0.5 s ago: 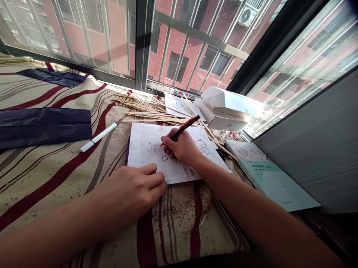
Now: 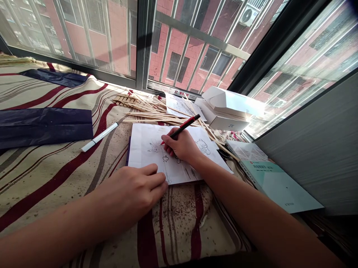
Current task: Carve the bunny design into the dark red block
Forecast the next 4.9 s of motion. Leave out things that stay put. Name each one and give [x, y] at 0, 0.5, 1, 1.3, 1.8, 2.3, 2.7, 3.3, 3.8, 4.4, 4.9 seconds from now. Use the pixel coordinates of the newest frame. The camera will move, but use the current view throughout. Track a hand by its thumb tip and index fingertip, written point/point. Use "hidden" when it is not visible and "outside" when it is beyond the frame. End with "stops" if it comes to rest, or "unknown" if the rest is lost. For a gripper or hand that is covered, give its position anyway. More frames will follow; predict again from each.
red and black pen: [181, 130] [185, 140] [185, 147] [184, 147] [183, 144] [181, 140] [180, 136] [177, 129] stops
left hand: [156, 188]/[156, 192] [154, 189]/[160, 191] [147, 192]/[160, 192] [149, 190]/[160, 191] [153, 188]/[159, 192] [157, 189]/[156, 194] [157, 188]/[155, 195] [156, 188]/[155, 194] [157, 189]/[157, 195] [156, 166]/[159, 157] [155, 151]/[155, 141]
right hand: [160, 136]/[166, 142] [154, 150]/[168, 151] [160, 161]/[172, 163] [159, 161]/[172, 163] [152, 158]/[168, 161] [157, 151]/[167, 155] [157, 146]/[166, 150] [157, 137]/[164, 142] stops

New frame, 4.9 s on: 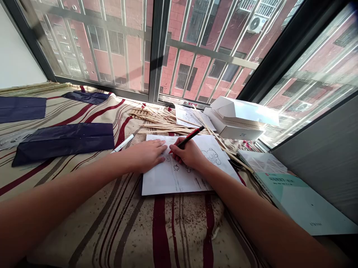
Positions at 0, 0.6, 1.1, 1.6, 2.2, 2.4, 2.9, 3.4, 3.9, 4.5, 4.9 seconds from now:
right hand: [168, 147]/[174, 150] [167, 146]/[175, 150] [167, 146]/[174, 150] [168, 147]/[175, 150] [169, 146]/[174, 150] [168, 147]/[175, 150] [167, 148]/[174, 150] [158, 146]/[172, 149] [163, 147]/[173, 148] [155, 144]/[169, 146] [162, 145]/[170, 145]

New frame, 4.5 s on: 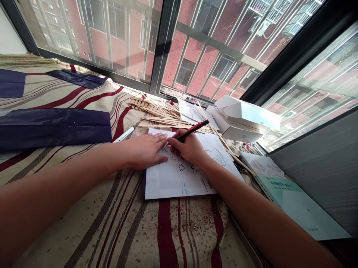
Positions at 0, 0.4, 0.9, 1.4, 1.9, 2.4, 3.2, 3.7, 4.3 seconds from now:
red and black pen: [187, 133] [189, 133] [186, 131] [188, 131] [192, 131] [197, 132] [197, 135] stops
right hand: [159, 139]/[173, 143] [165, 141]/[175, 142] [161, 138]/[172, 139] [167, 138]/[175, 139] [173, 135]/[179, 139] [178, 136]/[184, 141] [178, 139]/[184, 144] [176, 142]/[184, 147] [175, 143]/[182, 148]

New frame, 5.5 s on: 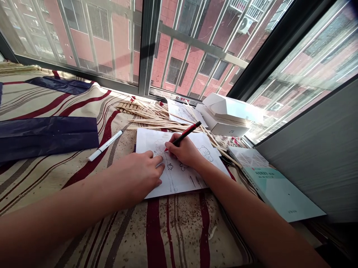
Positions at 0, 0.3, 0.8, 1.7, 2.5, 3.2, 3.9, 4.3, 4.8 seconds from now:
red and black pen: [183, 136] [183, 137] [181, 138] [173, 137] [167, 133] [166, 130] [174, 129] [177, 130] [187, 132]
left hand: [160, 179]/[158, 174] [156, 180]/[161, 169] [156, 190]/[163, 169] [163, 197]/[162, 176] [162, 196]/[163, 171] [158, 198]/[166, 168] stops
right hand: [163, 144]/[170, 147] [161, 144]/[169, 146] [160, 145]/[167, 148] [148, 149]/[160, 149] [148, 143]/[155, 143] [149, 137]/[155, 139] [159, 136]/[163, 137] [161, 135]/[166, 138] [173, 137]/[178, 140]

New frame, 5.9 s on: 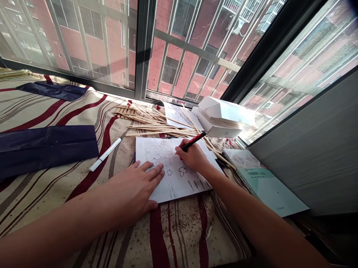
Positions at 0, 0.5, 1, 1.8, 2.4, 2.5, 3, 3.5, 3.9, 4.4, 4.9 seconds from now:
red and black pen: [190, 144] [179, 144] [192, 157] [188, 158] [197, 149] [197, 149] [200, 148] [200, 150] [198, 151] [194, 149] [195, 147]
left hand: [157, 201]/[165, 173] [157, 202]/[165, 173] [156, 202]/[164, 173] [155, 206]/[165, 172] [155, 209]/[165, 174] stops
right hand: [175, 149]/[180, 153] [163, 150]/[169, 154] [170, 162]/[176, 163] [161, 165]/[173, 166] [177, 151]/[183, 155] [178, 151]/[183, 154] [181, 149]/[186, 153] [181, 152]/[186, 155] [178, 154]/[184, 158] [174, 153]/[180, 156] [177, 151]/[184, 154]

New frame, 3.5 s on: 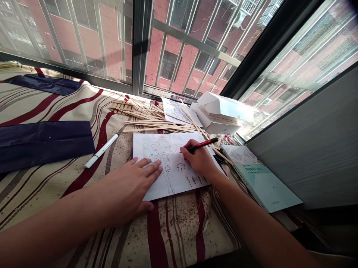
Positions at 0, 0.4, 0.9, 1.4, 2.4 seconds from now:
red and black pen: [199, 146] [197, 147] [192, 145] [194, 143] [190, 144]
right hand: [179, 148]/[184, 152] [177, 150]/[182, 154] [172, 149]/[178, 152] [175, 147]/[182, 150] [167, 150]/[175, 151]

